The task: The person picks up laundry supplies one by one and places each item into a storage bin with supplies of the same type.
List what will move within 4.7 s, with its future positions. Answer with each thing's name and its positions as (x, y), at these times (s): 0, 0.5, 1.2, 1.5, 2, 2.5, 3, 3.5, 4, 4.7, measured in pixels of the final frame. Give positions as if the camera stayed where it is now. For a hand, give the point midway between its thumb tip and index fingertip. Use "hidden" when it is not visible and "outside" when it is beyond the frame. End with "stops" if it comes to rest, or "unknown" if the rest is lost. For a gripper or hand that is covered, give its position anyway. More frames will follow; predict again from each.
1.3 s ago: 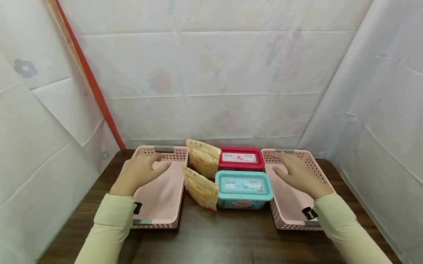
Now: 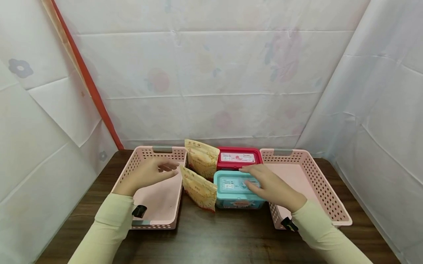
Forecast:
yellow stand-up pouch with red bottom stripe: (199, 189) (199, 189) (199, 189) (199, 190) (199, 190) (199, 189) (199, 188) (200, 183) (199, 178) (199, 175)
left hand: (172, 170) (175, 174) (177, 177) (177, 177) (178, 177) (178, 176) (178, 173) (178, 167) (176, 162) (175, 160)
right hand: (237, 178) (224, 185) (211, 191) (209, 195) (210, 197) (211, 197) (212, 195) (211, 192) (212, 188) (213, 184)

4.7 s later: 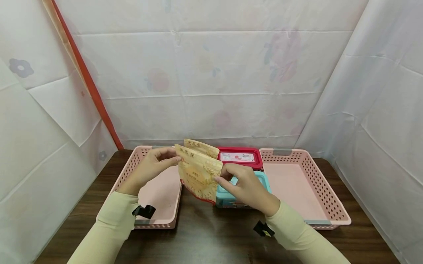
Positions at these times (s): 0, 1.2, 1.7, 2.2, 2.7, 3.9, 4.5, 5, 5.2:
yellow stand-up pouch with red bottom stripe: (199, 174) (197, 169) (194, 166) (191, 166) (188, 166) (163, 160) (156, 155) stops
left hand: (175, 159) (171, 158) (167, 157) (163, 156) (158, 156) (132, 150) (125, 147) stops
right hand: (213, 183) (213, 166) (211, 162) (208, 160) (205, 159) (179, 154) (172, 149) stops

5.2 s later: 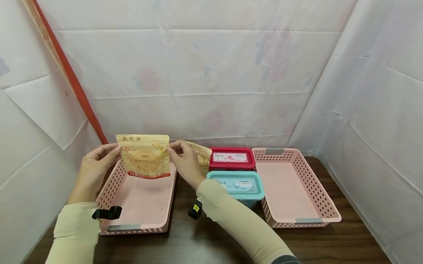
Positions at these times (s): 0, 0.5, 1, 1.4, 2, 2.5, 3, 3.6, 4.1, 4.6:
right hand: (161, 148) (159, 152) (160, 152) (159, 154) (158, 154) (157, 154) stops

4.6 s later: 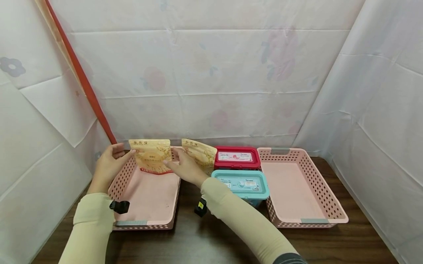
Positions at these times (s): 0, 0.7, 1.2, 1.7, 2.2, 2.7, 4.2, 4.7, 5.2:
left hand: (121, 147) (126, 147) (136, 149) (153, 154) (166, 157) (176, 156) (180, 149) stops
right hand: (161, 153) (160, 154) (163, 155) (180, 159) (196, 163) (207, 162) stops

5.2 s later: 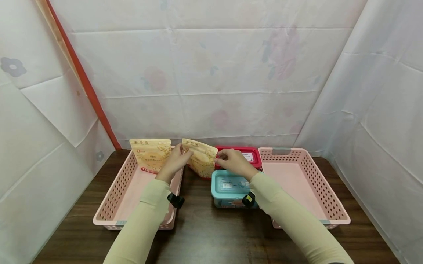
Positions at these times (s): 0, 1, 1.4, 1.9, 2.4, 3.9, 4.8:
yellow stand-up pouch with red bottom stripe: (201, 158) (201, 159) (201, 158) (201, 155) (200, 150) (201, 147) (201, 151)
left hand: (181, 146) (183, 149) (181, 146) (180, 142) (178, 136) (175, 128) (173, 136)
right hand: (209, 160) (209, 161) (209, 161) (210, 158) (211, 151) (213, 143) (217, 140)

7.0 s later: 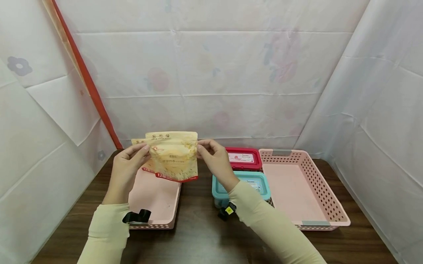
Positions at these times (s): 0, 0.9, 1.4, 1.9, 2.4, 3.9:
yellow stand-up pouch with red bottom stripe: (174, 156) (146, 164) (143, 167) (143, 171) (143, 175) (143, 176)
left hand: (143, 146) (113, 156) (110, 159) (110, 166) (111, 169) (112, 171)
right hand: (190, 145) (162, 154) (158, 158) (156, 164) (156, 168) (154, 171)

